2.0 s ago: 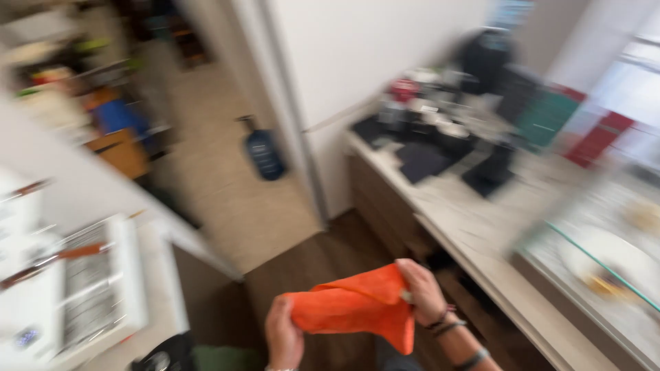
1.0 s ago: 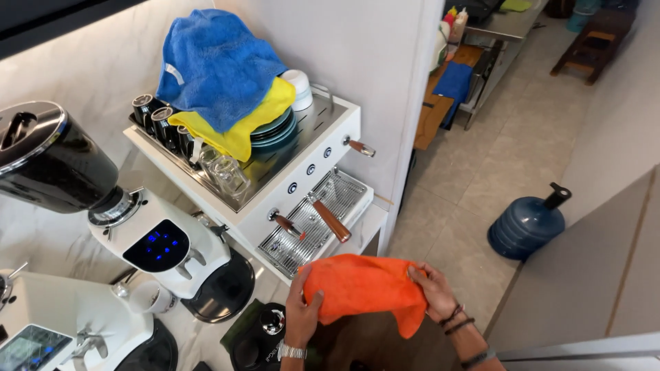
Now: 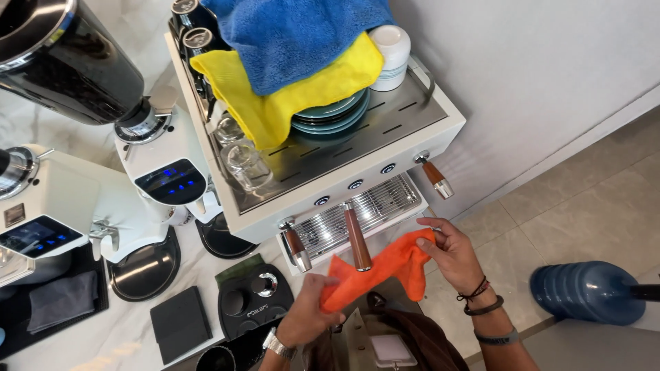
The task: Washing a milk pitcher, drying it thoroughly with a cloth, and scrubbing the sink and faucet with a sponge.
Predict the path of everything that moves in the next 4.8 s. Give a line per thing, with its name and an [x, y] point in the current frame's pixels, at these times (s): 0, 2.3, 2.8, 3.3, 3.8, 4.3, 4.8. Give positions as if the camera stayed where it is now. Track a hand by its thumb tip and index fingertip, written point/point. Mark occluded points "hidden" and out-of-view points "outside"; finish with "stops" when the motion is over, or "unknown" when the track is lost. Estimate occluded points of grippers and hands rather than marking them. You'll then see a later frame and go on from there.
left hand: [342, 317]/[338, 283] outside outside unknown

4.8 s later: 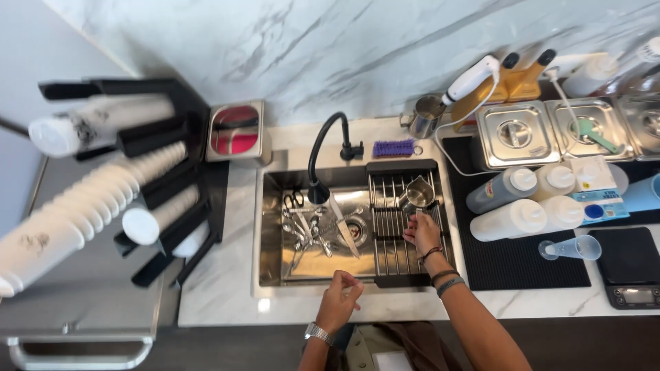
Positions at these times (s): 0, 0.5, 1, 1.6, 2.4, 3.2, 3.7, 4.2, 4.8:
small steel milk pitcher: [417, 195] [389, 131] [365, 120] stops
square steel container with black crossbar: [236, 132] [236, 132] [236, 132] [236, 132] [236, 132] [250, 130] [290, 135] [288, 133] [290, 129]
left hand: [361, 284]/[352, 284] [333, 258]/[331, 261] [305, 241]/[306, 243] [313, 240]/[314, 238] [297, 209]/[299, 206] [246, 154]/[243, 156] [284, 157]/[284, 160] [281, 156]/[284, 163] [304, 224]/[306, 224]
right hand: [420, 211]/[412, 218] [407, 147]/[400, 160] [384, 125]/[382, 138] [374, 165]/[377, 161] [361, 152]/[361, 148] [358, 170]/[357, 164] [364, 167]/[366, 159] [363, 151]/[365, 145] [342, 217]/[345, 221]

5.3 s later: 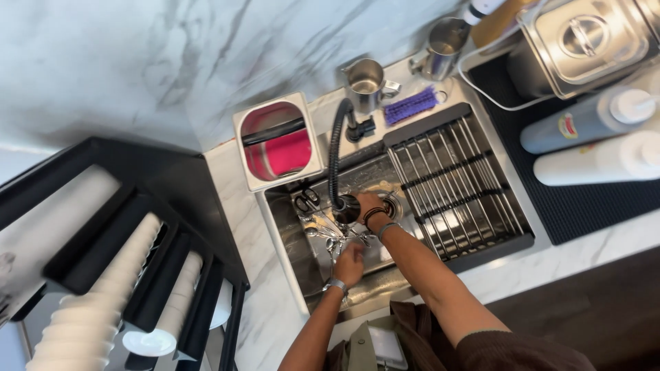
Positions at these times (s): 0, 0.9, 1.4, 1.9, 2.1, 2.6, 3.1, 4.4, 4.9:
pink sponge: [286, 153] [286, 153] [286, 153] [283, 127] [280, 137] [278, 147] [308, 250] [354, 241] [358, 237]
white-handled knife: [359, 231] [340, 248] [335, 248] [320, 243] [320, 245] [320, 247] [321, 242] [354, 226] [355, 223]
left hand: [359, 254]/[359, 247] [339, 269]/[339, 260] [335, 270]/[330, 260] [323, 269]/[322, 256] [320, 273]/[320, 258] [320, 277]/[320, 260] [324, 272]/[321, 258] [352, 253]/[348, 244] [358, 252]/[352, 240]
right hand: [350, 206]/[359, 204] [343, 264]/[339, 257] [266, 168]/[262, 161] [293, 125]/[299, 129] [288, 136]/[296, 140] [290, 140]/[288, 134] [330, 266]/[311, 255] [353, 229]/[352, 222] [355, 227]/[361, 225]

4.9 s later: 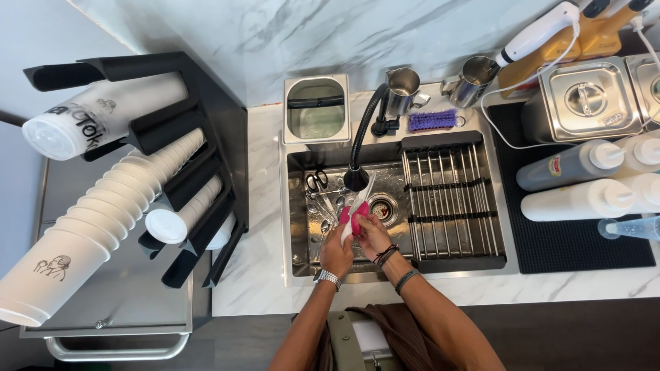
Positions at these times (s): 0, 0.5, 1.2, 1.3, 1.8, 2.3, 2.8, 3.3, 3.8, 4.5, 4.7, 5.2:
pink sponge: [356, 218] [357, 216] [351, 216] [348, 220] [367, 211] [380, 217] [379, 216] [367, 219] [366, 217] [370, 222] [370, 227] [355, 216]
white-handled knife: [356, 209] [358, 212] [330, 211] [342, 210] [366, 209] [381, 202] [390, 187] stops
black-handled scissors: [319, 187] [319, 187] [319, 187] [319, 187] [319, 187] [319, 187] [319, 187] [319, 187] [319, 203] [318, 230] [330, 221] [344, 229]
left hand: [350, 236]/[348, 224] [353, 241]/[351, 229] [333, 244]/[328, 236] [343, 237]/[338, 230] [361, 237]/[355, 240] [358, 242]/[355, 243] [332, 233]/[334, 232] [321, 191]/[324, 183] [325, 196]/[323, 196] [315, 226]/[310, 225] [323, 241]/[312, 236] [357, 246]/[337, 236]
right hand: [355, 212]/[360, 213] [348, 209]/[352, 212] [360, 199]/[356, 206] [349, 208]/[348, 215] [357, 208]/[362, 215] [386, 211]/[382, 223] [389, 210]/[391, 215] [380, 209]/[379, 221] [377, 206]/[376, 218] [381, 210]/[375, 217] [377, 212]/[371, 220] [351, 212]/[351, 212]

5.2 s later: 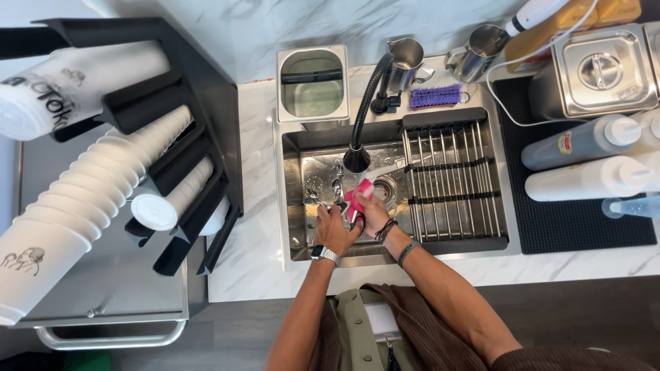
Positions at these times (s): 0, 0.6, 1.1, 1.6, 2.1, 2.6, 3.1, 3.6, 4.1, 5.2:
pink sponge: [360, 197] [372, 180] [357, 193] [378, 177] [356, 195] [356, 198] [361, 196] [369, 201] [359, 210] [358, 205]
black-handled scissors: [348, 210] [352, 224] [344, 212] [342, 213] [342, 204] [332, 200] [344, 193] [356, 203] [335, 194] [339, 196]
left hand: [360, 228]/[340, 217] [359, 241]/[346, 245] [336, 215]/[353, 231] [331, 221]/[347, 237] [335, 206]/[354, 223] [326, 202]/[333, 208] [338, 204]/[346, 211] [359, 210]/[350, 220] [345, 191]/[351, 199] [341, 194]/[350, 196]
right hand: [354, 194]/[353, 194] [364, 173]/[365, 183] [357, 184]/[353, 187] [377, 165]/[373, 173] [344, 201]/[347, 204] [348, 199]/[352, 210] [366, 177]/[354, 188] [358, 203]/[362, 205] [354, 212]/[353, 207] [347, 206]/[356, 215]

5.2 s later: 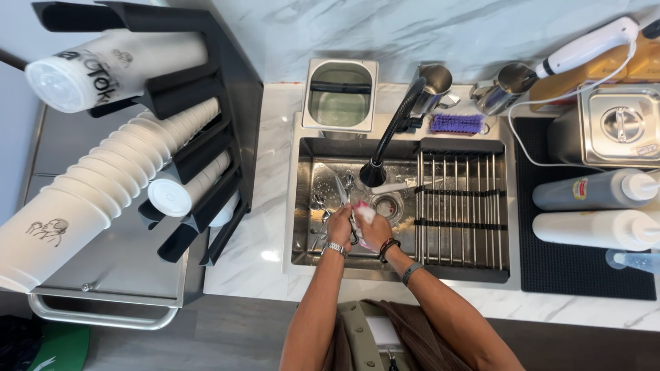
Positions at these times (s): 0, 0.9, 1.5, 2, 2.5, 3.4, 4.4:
pink sponge: [362, 216] [388, 205] [374, 202] [358, 205] [361, 201] [355, 229] [378, 219]
black-handled scissors: [346, 206] [392, 172] stops
steel spoon: hidden [345, 198] [344, 199] [356, 221] [363, 216] [345, 205] hidden
left hand: [347, 204]/[356, 207] [356, 222]/[356, 210] [344, 218]/[343, 206] [354, 230]/[359, 232] [362, 223]/[369, 231] [349, 200]/[344, 198] [347, 206]/[339, 204]
right hand: [351, 216]/[358, 226] [393, 195]/[390, 201] [376, 191]/[378, 199] [356, 199]/[361, 197] [361, 195]/[364, 195] [354, 234]/[355, 233] [378, 203]/[386, 214]

